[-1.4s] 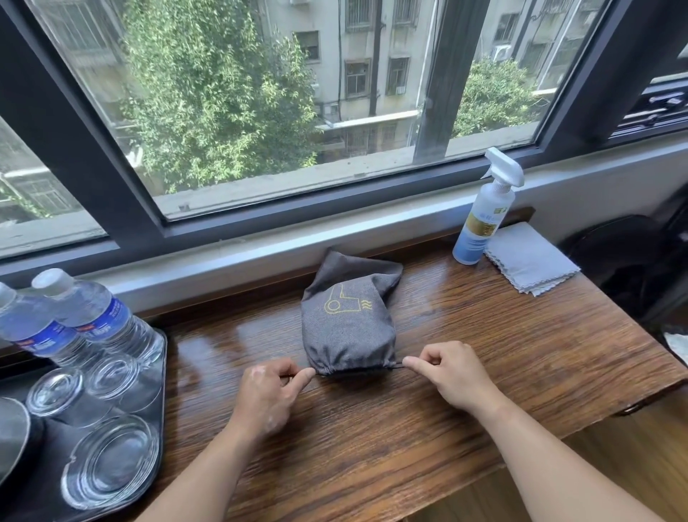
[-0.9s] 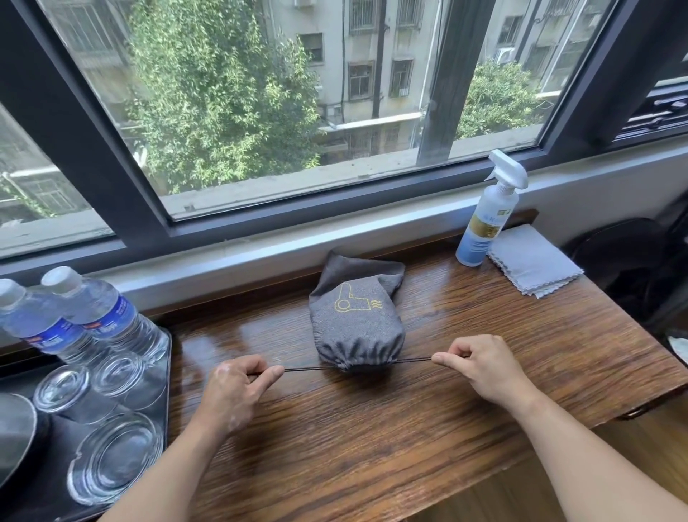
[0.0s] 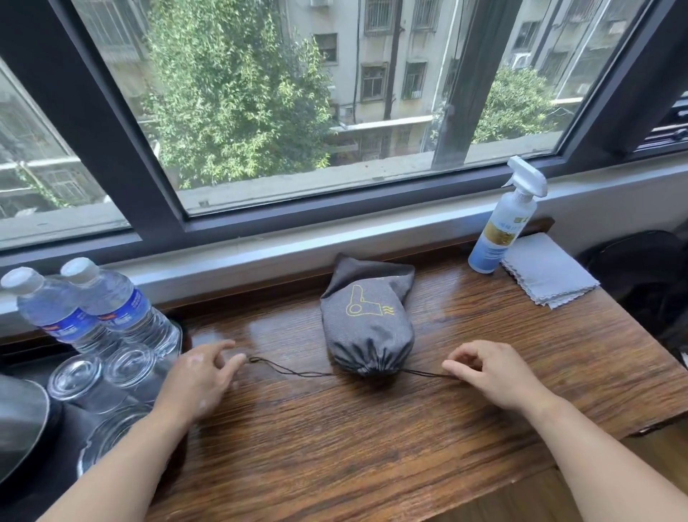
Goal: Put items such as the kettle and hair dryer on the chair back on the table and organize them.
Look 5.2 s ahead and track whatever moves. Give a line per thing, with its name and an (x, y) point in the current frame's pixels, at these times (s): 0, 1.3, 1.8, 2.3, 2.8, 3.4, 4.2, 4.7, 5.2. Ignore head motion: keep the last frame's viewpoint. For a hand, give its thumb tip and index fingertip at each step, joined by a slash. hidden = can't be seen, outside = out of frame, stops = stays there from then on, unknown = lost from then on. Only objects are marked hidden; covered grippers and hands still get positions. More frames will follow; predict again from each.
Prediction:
gray drawstring hair dryer bag: (368, 315) (362, 356) (316, 384) (303, 381) (285, 384) (248, 383) (224, 382) (225, 382) (225, 388)
left hand: (242, 359)/(235, 355) (330, 358)/(327, 332) (263, 350)/(271, 315) (286, 412)/(266, 369) (229, 424)/(226, 386) (255, 478)/(251, 435) (177, 509)/(186, 501) (179, 484)/(188, 497) (167, 490)/(179, 506)
right hand: (443, 366)/(449, 366) (367, 338)/(374, 303) (356, 381)/(360, 340) (337, 414)/(329, 366) (308, 361)/(297, 325) (277, 368)/(272, 329) (291, 425)/(297, 400) (301, 428)/(312, 446) (299, 447)/(309, 446)

